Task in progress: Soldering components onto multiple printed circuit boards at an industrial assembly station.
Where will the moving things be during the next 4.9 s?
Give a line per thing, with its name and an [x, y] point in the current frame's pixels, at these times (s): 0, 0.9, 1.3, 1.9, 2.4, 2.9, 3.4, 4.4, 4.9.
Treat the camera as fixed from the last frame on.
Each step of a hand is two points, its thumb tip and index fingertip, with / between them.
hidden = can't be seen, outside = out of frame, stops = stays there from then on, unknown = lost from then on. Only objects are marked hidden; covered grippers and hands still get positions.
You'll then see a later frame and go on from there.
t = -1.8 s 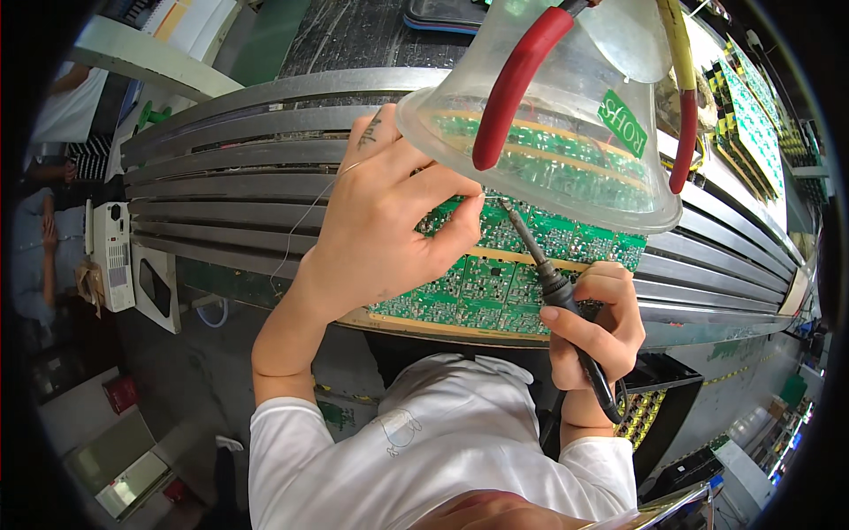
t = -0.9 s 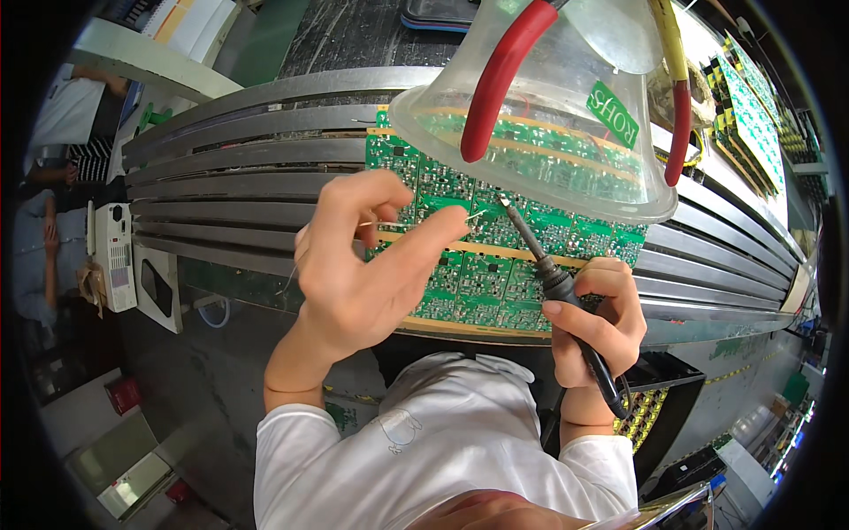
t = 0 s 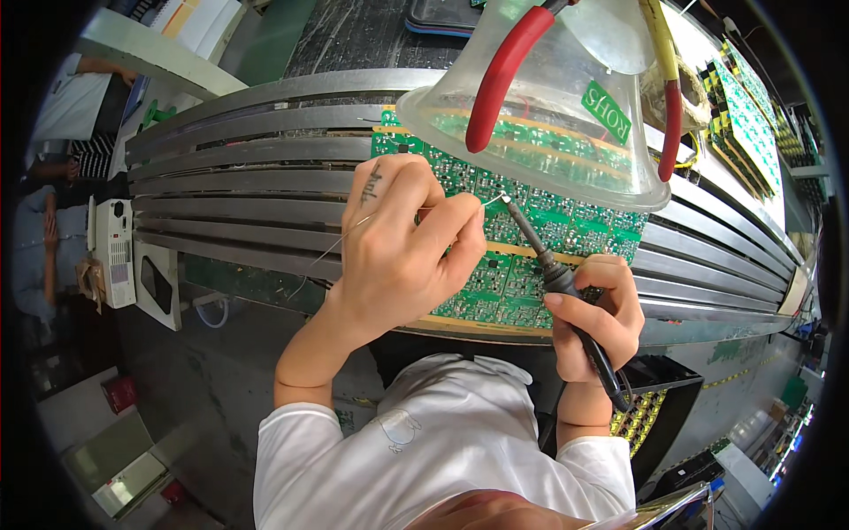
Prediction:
black soldering iron: [562, 285] [561, 291] [581, 286] [574, 282] [577, 280] [576, 280] [579, 284] [707, 197] [637, 289]
thin solder wire: [483, 205] [450, 207] [478, 217] [481, 210] [482, 210] [489, 203] [488, 203] [519, 236] [517, 249]
left hand: [457, 215]/[466, 215] [435, 224]/[445, 216] [457, 228]/[465, 226] [459, 219]/[471, 219] [456, 220]/[469, 217] [465, 214]/[477, 210] [460, 214]/[473, 212] [476, 250]/[497, 242] [497, 254]/[508, 252]
right hand: [547, 324]/[544, 302] [549, 326]/[548, 314] [565, 317]/[573, 297] [562, 311]/[576, 279] [565, 312]/[581, 277] [564, 310]/[579, 277] [568, 313]/[583, 283] [709, 192]/[713, 160] [641, 340]/[647, 293]

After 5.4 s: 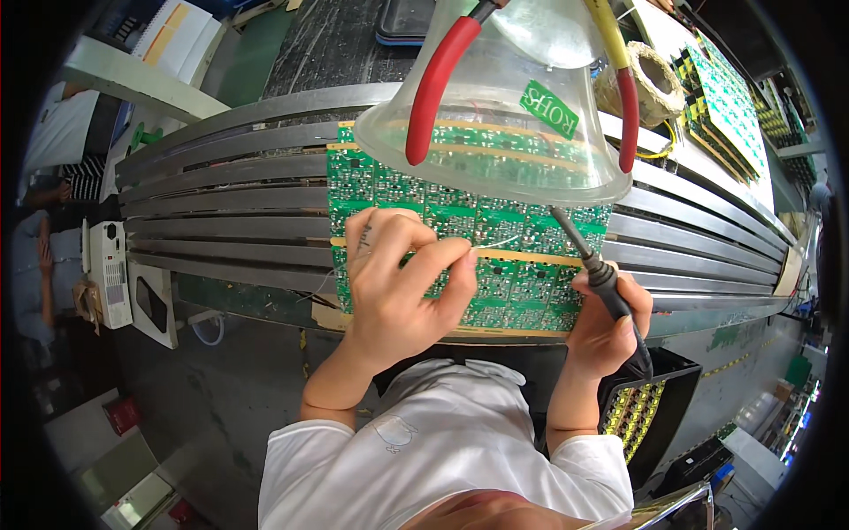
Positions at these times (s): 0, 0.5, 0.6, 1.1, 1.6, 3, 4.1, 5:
black soldering iron: [604, 281] [600, 279] [617, 280] [633, 288] [626, 282] [629, 289] [641, 284] [614, 315]
thin solder wire: [475, 248] [452, 233] [459, 229] [509, 240] [435, 223] [520, 235] [529, 247] [519, 256]
green circuit board panel: [467, 252] [451, 250] stops
left hand: [460, 255]/[465, 255] [437, 241]/[443, 240] [441, 240]/[447, 238] [485, 244]/[498, 242] [425, 235]/[430, 231] [501, 246]/[510, 243] [504, 254]/[523, 253] [499, 262]/[514, 264]
right hand: [621, 326]/[613, 281] [615, 325]/[610, 279] [626, 329]/[627, 279] [643, 336]/[643, 289] [642, 331]/[640, 281] [640, 330]/[639, 288] [650, 316]/[646, 281] [615, 344]/[611, 316]

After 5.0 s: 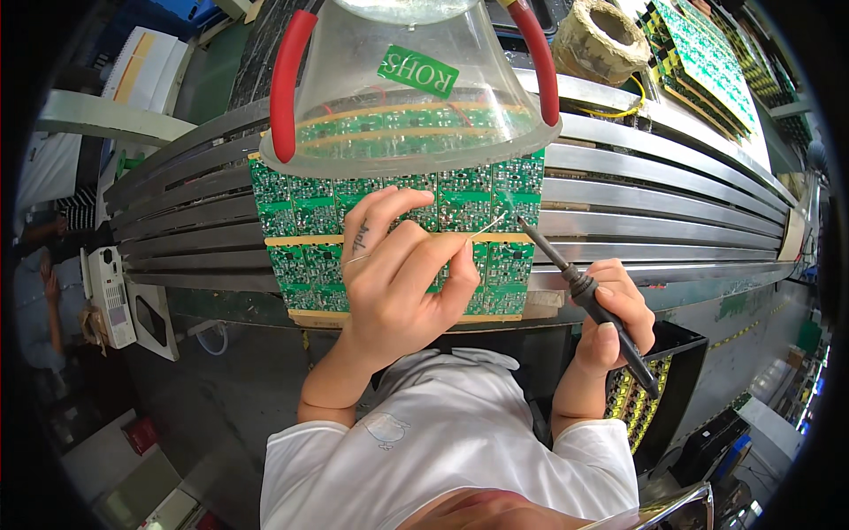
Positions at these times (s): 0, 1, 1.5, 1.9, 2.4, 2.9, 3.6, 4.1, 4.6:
black soldering iron: [588, 294] [580, 292] [587, 297] [591, 300] [678, 254] [652, 173] [589, 258] [588, 264] [584, 264]
thin solder wire: [471, 237] [477, 232] [504, 240] [509, 235] [485, 219] [475, 220] [337, 235] [368, 466] [383, 440]
left hand: [451, 246]/[464, 247] [461, 242]/[472, 237] [487, 250]/[497, 248] [487, 245]/[503, 240] [456, 234]/[470, 228] [457, 231]/[472, 225] [336, 244]/[335, 241] [394, 509]/[350, 467] [423, 493]/[371, 456]

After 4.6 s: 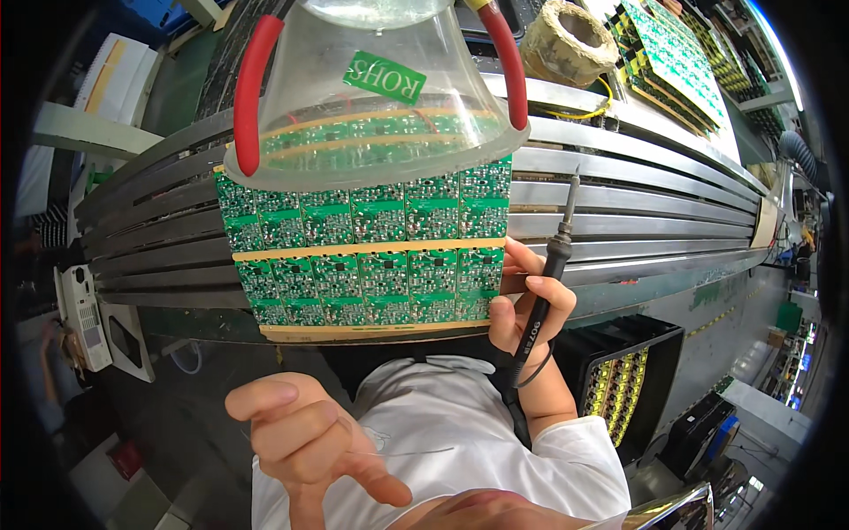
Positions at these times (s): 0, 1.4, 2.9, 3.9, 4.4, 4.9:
thin solder wire: [365, 454] [325, 461] hidden hidden hidden hidden
left hand: [412, 504]/[354, 472] [429, 482]/outside [354, 308]/[362, 310] [277, 318]/[250, 324] [280, 307]/[264, 315] [283, 309]/[267, 315]
right hand: [483, 296]/[530, 284] [488, 294]/[528, 281] [487, 297]/[530, 283] [445, 329]/[530, 286] stops

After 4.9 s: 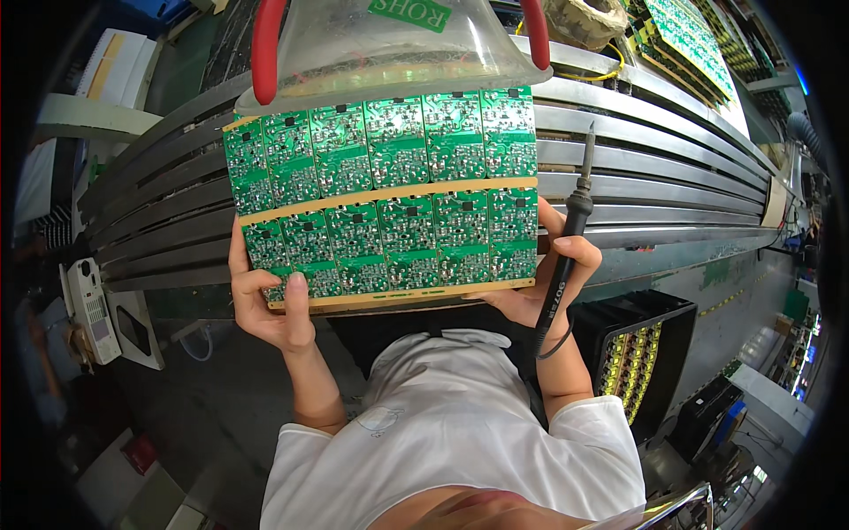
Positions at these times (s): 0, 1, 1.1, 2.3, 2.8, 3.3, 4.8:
black soldering iron: [577, 220] [563, 232] [575, 228] [754, 101] [715, 90] [689, 90] [625, 153]
thin solder wire: hidden hidden hidden hidden [412, 181] hidden [447, 119]
green circuit board panel: [387, 193] [388, 238] [401, 248] [700, 36] [694, 28] stops
green circuit board panel: [373, 96] [373, 96] [373, 96] [385, 170] [382, 171] [375, 182] [382, 178]
left hand: [294, 279]/[278, 285] [314, 395]/[295, 384] [329, 408]/[310, 396] [385, 224]/[386, 215] [386, 209]/[403, 191] [436, 117]/[449, 93] [424, 138]/[431, 129]
right hand: [466, 290]/[554, 248] [454, 271]/[521, 257] [456, 279]/[535, 254] [716, 84]/[750, 82] [687, 83]/[698, 75] [708, 103]/[691, 75] [634, 173]/[622, 145]

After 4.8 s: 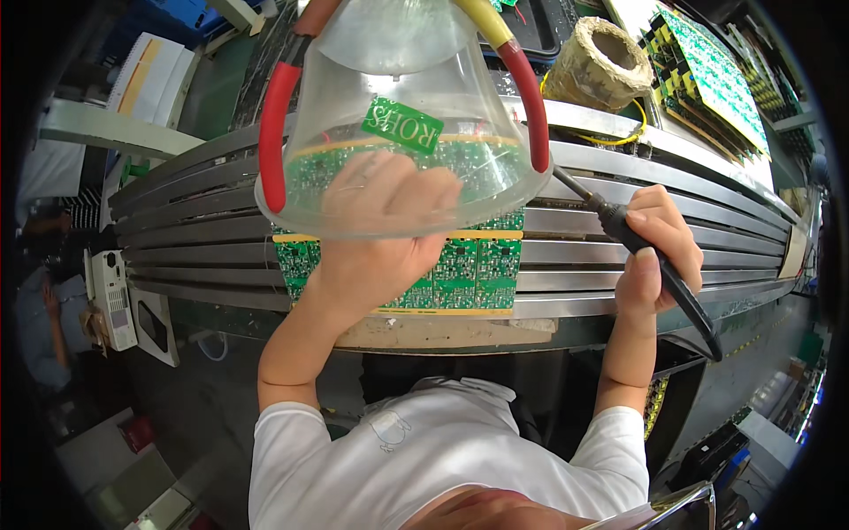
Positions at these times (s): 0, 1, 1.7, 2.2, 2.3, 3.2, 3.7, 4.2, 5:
black soldering iron: [626, 232] [598, 248] [599, 254] [607, 269] [608, 268] [617, 263] [574, 262] [587, 244] [597, 235]
thin solder wire: [458, 189] [449, 214] [446, 205] [454, 248] [456, 250] [437, 250] [426, 224] [434, 200] [415, 201]
green circuit board panel: [398, 235] [399, 237] [397, 239] [398, 237] [401, 236] [401, 239] [391, 236] [391, 239] [450, 236]
left hand: [436, 205]/[441, 199] [424, 226]/[429, 221] [420, 226]/[427, 221] [437, 243]/[455, 236] [440, 244]/[457, 236] [424, 247]/[430, 239] [409, 238]/[412, 225] [409, 220]/[416, 209] [396, 215]/[390, 205]
right hand: [633, 253]/[625, 224] [587, 261]/[582, 240] [589, 281]/[584, 251] [618, 297]/[605, 271] [614, 291]/[605, 269] [621, 291]/[610, 267] [575, 284]/[566, 258] [595, 259]/[584, 233] [614, 267]/[603, 234]

